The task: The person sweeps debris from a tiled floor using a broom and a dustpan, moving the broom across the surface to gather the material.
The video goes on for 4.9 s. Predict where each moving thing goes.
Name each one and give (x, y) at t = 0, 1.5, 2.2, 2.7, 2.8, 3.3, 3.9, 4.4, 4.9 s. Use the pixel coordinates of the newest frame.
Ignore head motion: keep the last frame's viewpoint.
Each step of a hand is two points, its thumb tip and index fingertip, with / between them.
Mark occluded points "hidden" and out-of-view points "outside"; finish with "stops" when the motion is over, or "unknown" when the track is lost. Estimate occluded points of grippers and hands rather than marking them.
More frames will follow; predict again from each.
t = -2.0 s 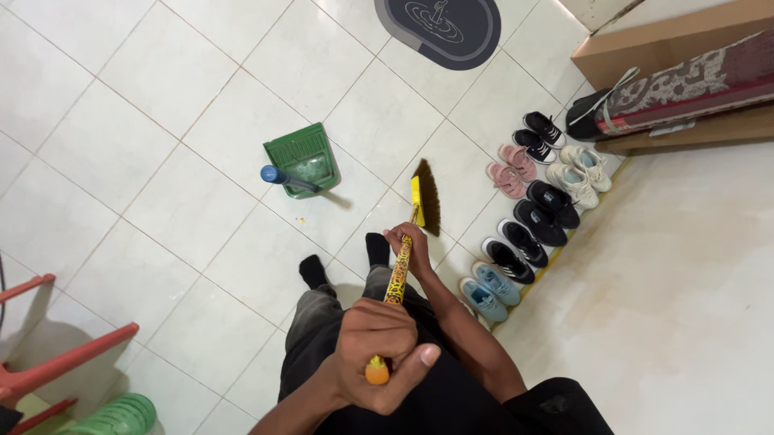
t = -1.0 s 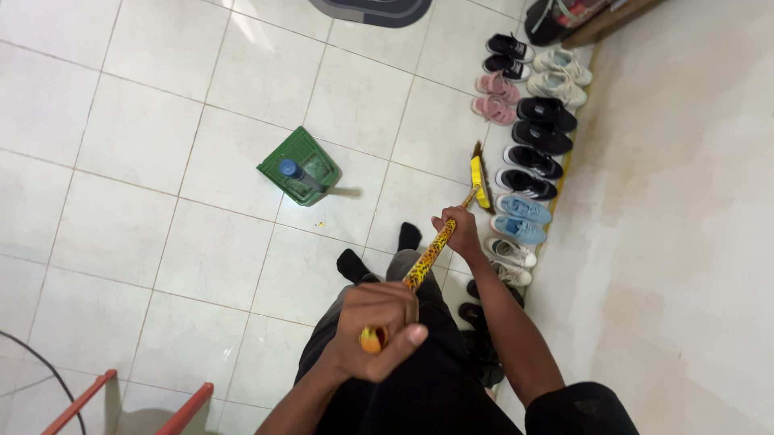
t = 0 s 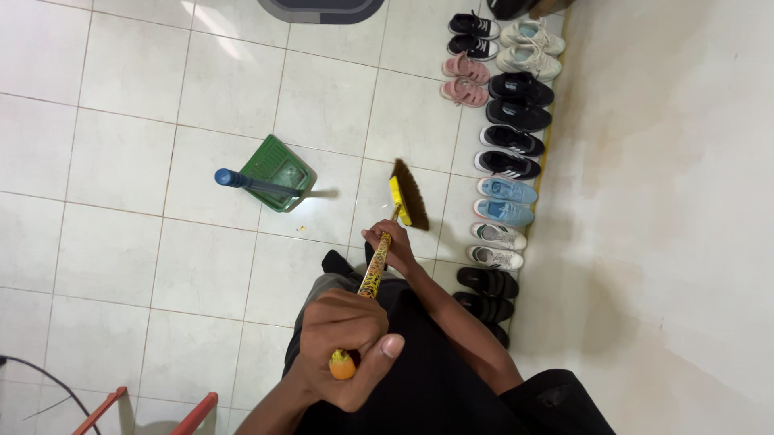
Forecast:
yellow broom with leopard-print handle: (379, 259) (385, 232) (327, 282) (307, 302) (307, 303) (336, 304) (384, 294) (395, 296) (375, 310)
left hand: (393, 336)/(348, 364) (388, 309)/(350, 338) (304, 388)/(265, 423) outside outside outside (346, 432)/outside (376, 395)/(335, 412) (380, 432)/outside
right hand: (363, 233)/(383, 241) (377, 216)/(391, 216) (332, 252)/(348, 253) (320, 262)/(333, 267) (318, 263)/(334, 267) (346, 258)/(364, 264) (386, 254)/(400, 258) (394, 257)/(405, 262) (365, 268)/(380, 277)

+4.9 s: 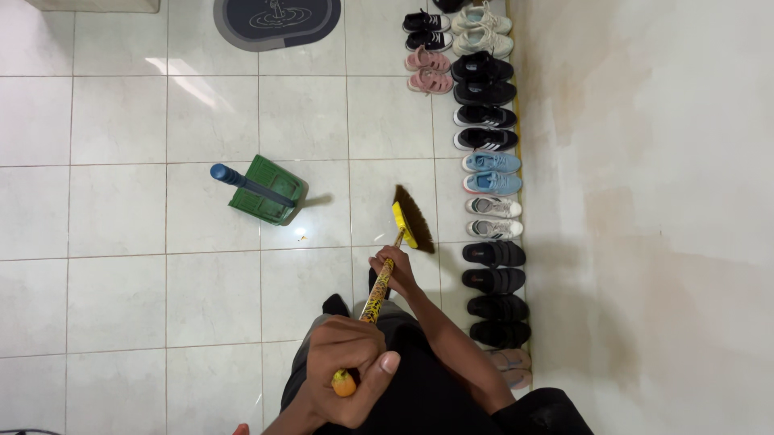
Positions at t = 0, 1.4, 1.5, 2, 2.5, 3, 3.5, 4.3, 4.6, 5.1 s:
yellow broom with leopard-print handle: (382, 282) (313, 340) (324, 340) (386, 318) (423, 316) (420, 328) (412, 344) (431, 354) (427, 352) (398, 366)
left hand: (392, 352)/(350, 382) outside outside outside (415, 428)/outside outside outside outside outside outside
right hand: (372, 260)/(388, 266) (319, 292)/(345, 302) (331, 291)/(355, 301) (383, 275)/(405, 287) (406, 277)/(423, 288) (399, 285)/(415, 300) (385, 295)/(403, 311) (406, 316)/(429, 322) (413, 314)/(433, 322) (388, 323)/(405, 330)

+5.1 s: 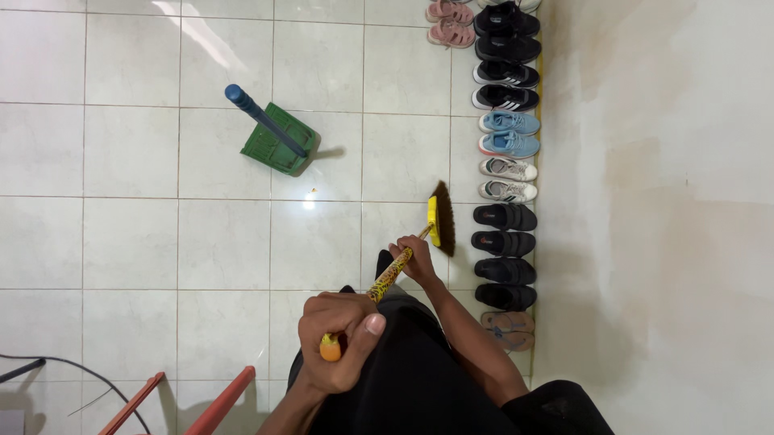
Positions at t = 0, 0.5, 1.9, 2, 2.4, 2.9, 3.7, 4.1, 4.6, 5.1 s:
yellow broom with leopard-print handle: (397, 266) (343, 277) (343, 318) (355, 318) (352, 328) (327, 335) (322, 336) (368, 319) (358, 327) (335, 342)
left hand: (377, 313)/(341, 348) (300, 347)/(259, 380) (248, 392)/(229, 417) (286, 378)/(260, 403) (297, 418)/outside outside outside (303, 361)/(289, 387) (307, 400)/outside outside
right hand: (390, 247)/(407, 253) (350, 252)/(366, 258) (361, 282)/(386, 290) (371, 286)/(394, 294) (362, 290)/(378, 299) (335, 290)/(355, 299) (340, 298)/(367, 302) (380, 293)/(396, 297) (362, 291)/(377, 298) (333, 297)/(352, 306)

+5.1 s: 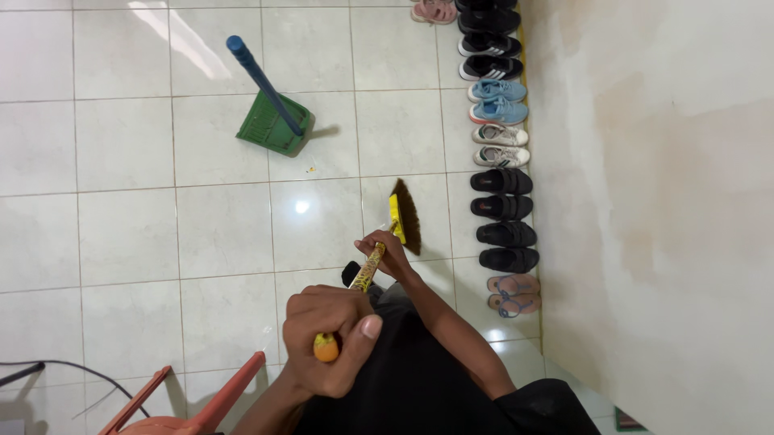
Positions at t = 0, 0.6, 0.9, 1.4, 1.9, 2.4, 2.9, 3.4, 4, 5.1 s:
yellow broom with leopard-print handle: (373, 262) (390, 280) (419, 286) (444, 296) (433, 313) (405, 312) (368, 307) (371, 308) (334, 316) (356, 339)
left hand: (372, 314)/(336, 345) (305, 378)/(281, 406) (363, 330)/(353, 360) (446, 349)/(435, 378) (496, 409)/outside outside (295, 389)/(285, 413) (311, 330)/(296, 366) (284, 392)/(254, 424) (274, 395)/(252, 421)
right hand: (356, 243)/(375, 252) (375, 255)/(400, 270) (408, 262)/(429, 275) (423, 272)/(445, 279) (399, 277)/(420, 284) (373, 273)/(398, 279) (370, 285)/(394, 288) (378, 291)/(395, 297) (338, 283)/(356, 291) (367, 305)/(391, 322)

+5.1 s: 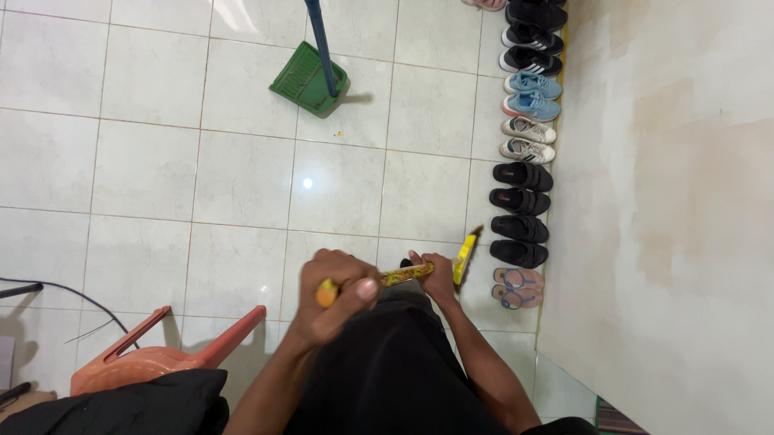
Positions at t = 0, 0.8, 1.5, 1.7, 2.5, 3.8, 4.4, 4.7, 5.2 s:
yellow broom with leopard-print handle: (411, 272) (400, 267) (441, 292) (460, 294) (477, 279) (474, 275) (452, 292) (415, 296) (362, 303)
left hand: (369, 282)/(337, 308) (410, 333)/(362, 350) outside (458, 377)/(403, 384) (540, 319)/(512, 352) outside (457, 330)/(420, 358) (428, 348)/(393, 382) (377, 429)/outside
right hand: (408, 253)/(428, 274) (390, 235)/(405, 251) (409, 257)/(436, 269) (433, 271)/(459, 281) (437, 258)/(458, 266) (418, 234)/(444, 244) (431, 265)/(448, 282) (402, 264)/(419, 280) (356, 252)/(374, 268)

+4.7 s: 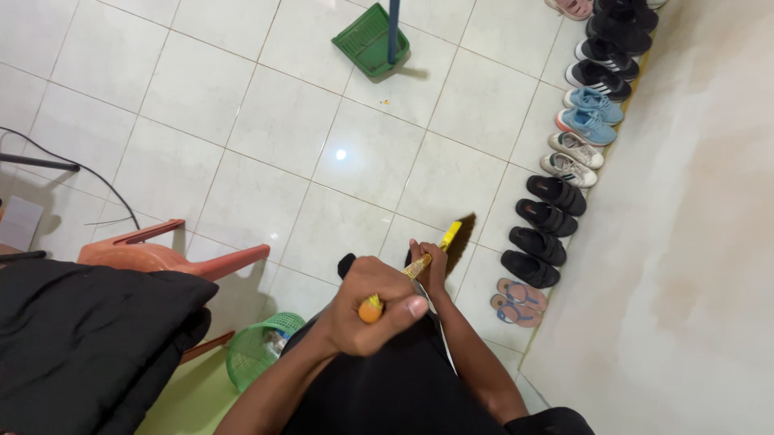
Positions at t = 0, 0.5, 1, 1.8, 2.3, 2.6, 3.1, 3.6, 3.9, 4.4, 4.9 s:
yellow broom with leopard-print handle: (417, 266) (365, 255) (328, 263) (356, 293) (347, 294) (335, 290) (332, 284) (345, 283) (351, 290) (369, 352) (416, 390)
left hand: (420, 297)/(377, 320) (351, 353)/(299, 362) (231, 397)/(175, 396) (272, 262)/(269, 297) (284, 321)/(260, 352) (280, 356)/(249, 382) (315, 415)/(264, 425) (357, 427)/outside outside outside outside
right hand: (412, 240)/(425, 260) (372, 215)/(385, 235) (348, 216)/(367, 237) (379, 273)/(390, 292) (358, 262)/(367, 284) (349, 250)/(361, 270) (338, 234)/(355, 252) (343, 233)/(357, 248) (342, 243)/(358, 250) (357, 278)/(384, 293) (411, 323)/(430, 337)

